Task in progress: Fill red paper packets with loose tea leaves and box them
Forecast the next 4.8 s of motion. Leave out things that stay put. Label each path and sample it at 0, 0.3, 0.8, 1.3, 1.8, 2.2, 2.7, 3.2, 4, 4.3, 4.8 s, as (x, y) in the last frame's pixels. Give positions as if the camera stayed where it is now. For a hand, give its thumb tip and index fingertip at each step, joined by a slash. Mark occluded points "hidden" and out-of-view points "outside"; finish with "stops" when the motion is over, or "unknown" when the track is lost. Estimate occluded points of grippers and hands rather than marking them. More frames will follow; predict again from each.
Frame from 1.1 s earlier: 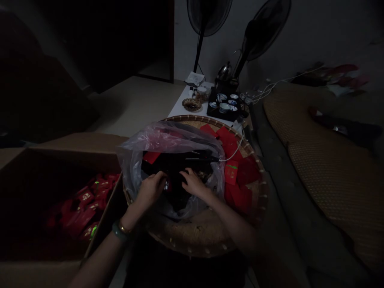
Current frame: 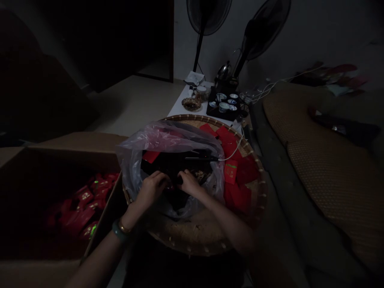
handful of dark tea leaves: hidden hidden (188, 171) (188, 174) (189, 174) (189, 176) (187, 177) (181, 177) (178, 176) stops
left hand: (164, 181)/(168, 181) (165, 181)/(171, 178) (165, 182)/(172, 177) (167, 182)/(174, 177) (166, 182)/(173, 178) (167, 182)/(174, 179) (168, 182)/(175, 178) (168, 181)/(171, 175) stops
right hand: (179, 187)/(178, 177) (178, 188)/(175, 177) (187, 174)/(187, 169) (190, 176)/(188, 167) (194, 167)/(188, 166) (193, 170)/(188, 168) (189, 170)/(184, 170) (178, 172)/(175, 172) (179, 181)/(172, 176) stops

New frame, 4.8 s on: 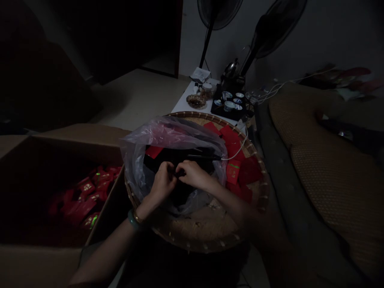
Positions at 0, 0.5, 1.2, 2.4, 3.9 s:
red paper packet: (175, 178) (175, 178) (173, 177) (183, 179) (184, 184)
left hand: (172, 177)/(174, 169) (172, 176)/(173, 168) (171, 174)/(171, 164) (185, 186)/(185, 175) (187, 175)/(185, 178)
right hand: (182, 178)/(175, 174) (179, 177)/(173, 170) (179, 181)/(172, 172) (190, 176)/(191, 176) (188, 172)/(187, 169)

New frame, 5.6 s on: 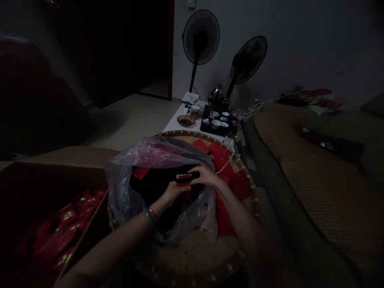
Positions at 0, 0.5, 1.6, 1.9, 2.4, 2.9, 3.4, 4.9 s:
red paper packet: (183, 185) (183, 188) (182, 192) (182, 192) (181, 192) (181, 192) (180, 190) hidden
right hand: (190, 184)/(186, 173) (188, 183)/(186, 172) (190, 182)/(187, 174) (189, 182)/(187, 174) (190, 183)/(188, 175) (189, 184)/(187, 176) (190, 176)/(189, 165) (145, 186)/(144, 175)

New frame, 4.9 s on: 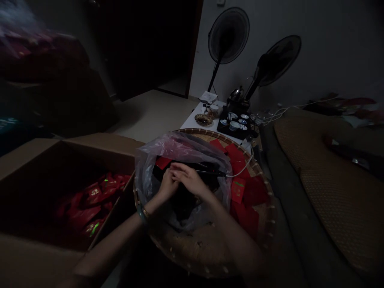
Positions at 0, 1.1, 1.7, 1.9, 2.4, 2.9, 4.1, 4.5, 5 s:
red paper packet: (163, 162) hidden (193, 183) (190, 187) (190, 187) (190, 186) (187, 188) hidden hidden
right hand: (173, 174)/(170, 163) (193, 181)/(193, 172) (196, 183)/(196, 170) (197, 184)/(193, 173) (196, 183)/(195, 172) (196, 183)/(195, 179) (194, 183)/(184, 187) (181, 189)/(178, 194) (189, 186)/(191, 170)

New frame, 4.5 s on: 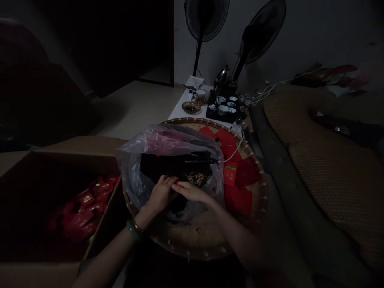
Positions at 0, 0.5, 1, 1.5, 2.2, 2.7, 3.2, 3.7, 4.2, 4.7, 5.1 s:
red paper packet: hidden hidden hidden hidden (164, 185) (169, 188) (170, 189) (174, 187) stops
left hand: (175, 189)/(180, 180) (170, 186)/(172, 172) (164, 181)/(169, 176) (164, 180)/(166, 175) (162, 180)/(163, 172) (165, 178)/(167, 178) (167, 180)/(169, 180) (174, 177)/(176, 176) (175, 180)/(177, 170) stops
right hand: (172, 184)/(170, 190) (182, 179)/(182, 163) (172, 179)/(169, 169) (175, 177)/(170, 172) (180, 181)/(175, 173) (187, 176)/(185, 171) (192, 172)/(186, 172) (183, 171)/(179, 174) (183, 180)/(178, 174) (184, 186)/(177, 176) (185, 185)/(176, 176)

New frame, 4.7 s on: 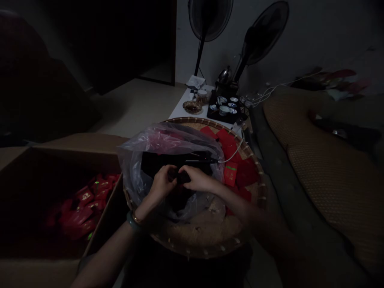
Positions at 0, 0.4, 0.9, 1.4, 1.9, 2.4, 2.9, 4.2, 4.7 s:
red paper packet: (175, 182) (175, 183) (177, 184) (176, 184) (175, 185) (177, 190) stops
right hand: (185, 185)/(178, 175) (186, 184)/(177, 175) (184, 183)/(177, 177) (184, 183)/(175, 180) (183, 193)/(178, 173) (192, 177)/(184, 173) (184, 189)/(182, 177) (185, 183)/(183, 178) (180, 183)/(176, 181)

